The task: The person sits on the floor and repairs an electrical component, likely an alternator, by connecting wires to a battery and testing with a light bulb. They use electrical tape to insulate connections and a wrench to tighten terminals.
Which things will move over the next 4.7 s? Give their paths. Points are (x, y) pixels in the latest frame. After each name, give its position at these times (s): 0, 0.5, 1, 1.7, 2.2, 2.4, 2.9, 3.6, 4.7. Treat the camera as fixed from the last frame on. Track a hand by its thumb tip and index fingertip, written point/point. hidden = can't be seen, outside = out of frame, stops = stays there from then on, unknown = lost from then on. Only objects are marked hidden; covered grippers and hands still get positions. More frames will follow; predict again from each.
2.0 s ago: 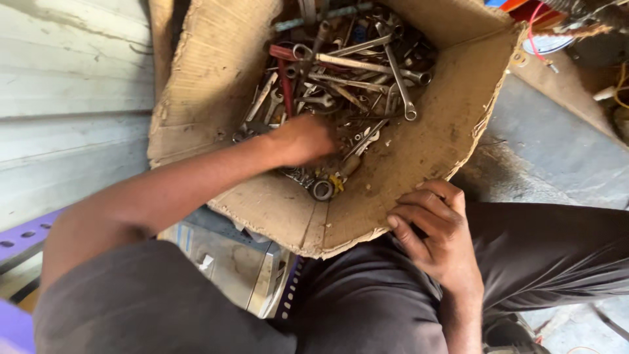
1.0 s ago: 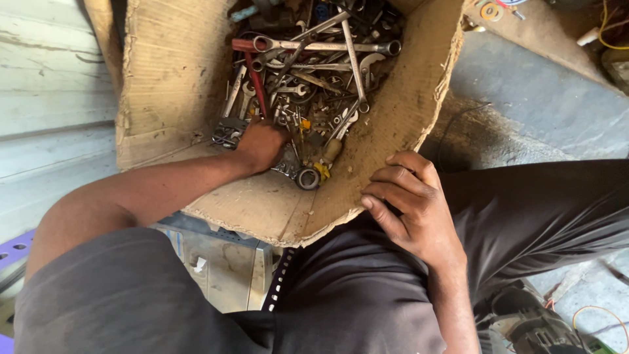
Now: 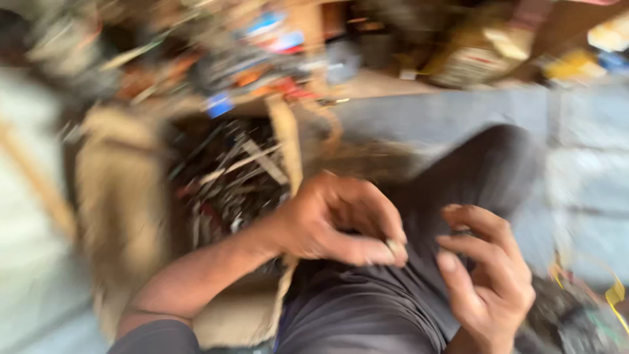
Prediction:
small metal nut: (392, 247) outside outside outside outside outside outside outside outside
left hand: (380, 257)/(390, 235) outside outside outside outside outside outside outside outside
right hand: (435, 247)/(444, 231) outside outside outside outside outside outside outside outside

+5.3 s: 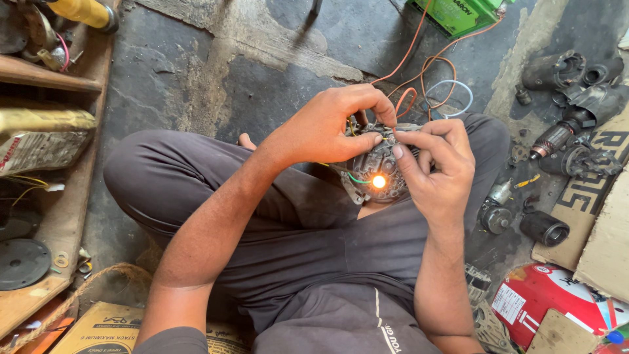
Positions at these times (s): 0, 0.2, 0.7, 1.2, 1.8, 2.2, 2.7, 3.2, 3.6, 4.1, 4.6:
right hand: (397, 148)/(403, 135) (396, 147)/(402, 134) (390, 147)/(406, 135) (393, 147)/(397, 134) (391, 147)/(403, 137) (388, 144)/(401, 134) (387, 144)/(399, 130) (386, 137)/(401, 131) stops

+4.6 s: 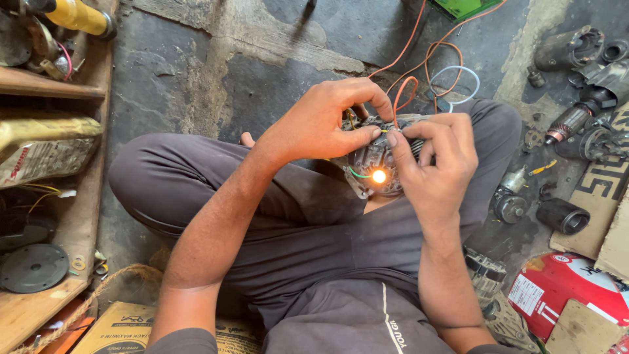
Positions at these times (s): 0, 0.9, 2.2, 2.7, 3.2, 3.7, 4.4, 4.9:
metal alternator: (377, 162) (376, 162) (375, 159) (375, 159) (374, 160) (374, 158) (368, 154) (308, 209)
test bulb with yellow wire: (378, 176) (376, 176) (375, 172) (372, 170) (371, 172) (372, 170) (366, 159) (300, 168)
left hand: (375, 136)/(383, 115) (375, 135)/(384, 114) (372, 133)/(381, 110) (374, 133)/(381, 112) (371, 134)/(379, 113) (373, 131)/(380, 110) (361, 123)/(370, 104) outside
right hand: (393, 131)/(409, 127) (397, 137)/(406, 125) (390, 134)/(407, 122) (387, 133)/(403, 126) (385, 129)/(401, 126) (388, 130)/(396, 120) (385, 130)/(401, 113) (318, 167)/(309, 161)

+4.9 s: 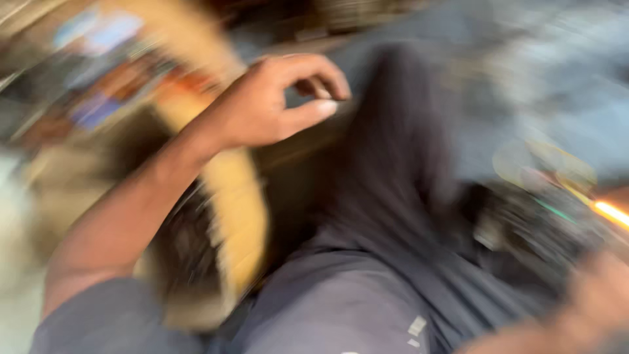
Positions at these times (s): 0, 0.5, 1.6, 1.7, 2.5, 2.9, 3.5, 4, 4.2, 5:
small metal nut: hidden hidden hidden hidden hidden hidden (210, 144) (184, 147) (183, 145) hidden
left hand: (335, 109)/(342, 97) (220, 187)/(220, 162) (239, 190)/(232, 151) (244, 191)/(237, 153) (242, 163)/(241, 152) (245, 160)/(249, 153) (209, 154)/(201, 148) (192, 158)/(181, 137) (189, 154)/(180, 137) (248, 159)/(246, 158)

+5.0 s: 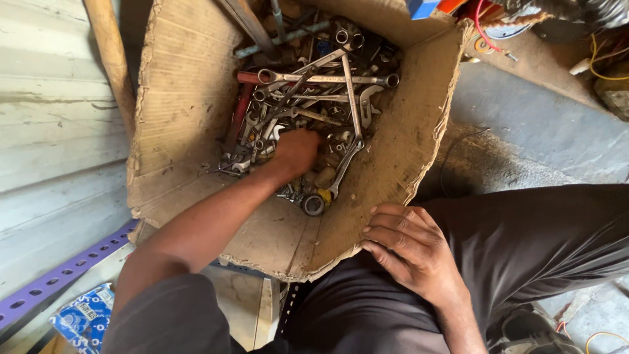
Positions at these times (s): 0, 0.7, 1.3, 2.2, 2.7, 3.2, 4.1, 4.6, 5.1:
left hand: (318, 157)/(314, 153) (373, 149)/(366, 138) outside outside outside outside outside outside outside
right hand: (365, 249)/(368, 234) (381, 273)/(393, 240) outside outside outside outside outside outside outside

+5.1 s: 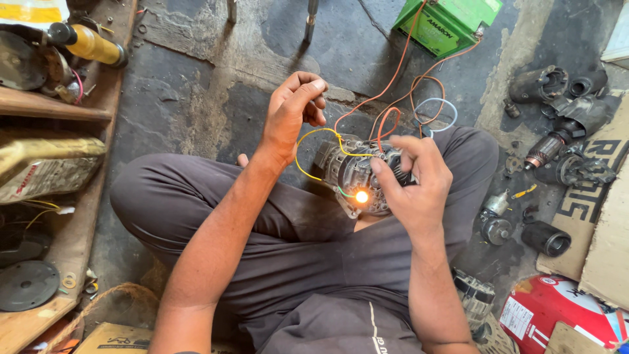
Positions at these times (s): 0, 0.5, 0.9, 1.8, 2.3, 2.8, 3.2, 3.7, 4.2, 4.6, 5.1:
metal alternator: (358, 177) (363, 183) (390, 207) (390, 225) (384, 229) (383, 218) (377, 201) (386, 208) (385, 201) (395, 198) (394, 201)
test bulb with yellow wire: (362, 197) (362, 197) (362, 197) (362, 197) (362, 197) (362, 197) (369, 188) (394, 209) (398, 203) (404, 203) (398, 206)
left hand: (317, 82)/(321, 88) (320, 82)/(321, 85) (310, 80)/(311, 78) (280, 101)/(280, 98) (287, 105)/(287, 106) (316, 108)/(319, 101) (351, 145)/(354, 128) (369, 169)/(378, 152) (374, 166)/(382, 155) (373, 163)/(400, 153) (380, 166)/(397, 153)
right hand: (376, 158)/(393, 155) (385, 161)/(393, 154) (397, 171)/(408, 167) (396, 186)/(404, 181) (393, 190)/(400, 183) (396, 178)/(409, 172) (403, 180)/(412, 173) (396, 174)/(406, 166) (403, 169)/(409, 158) (484, 162)/(499, 125) outside

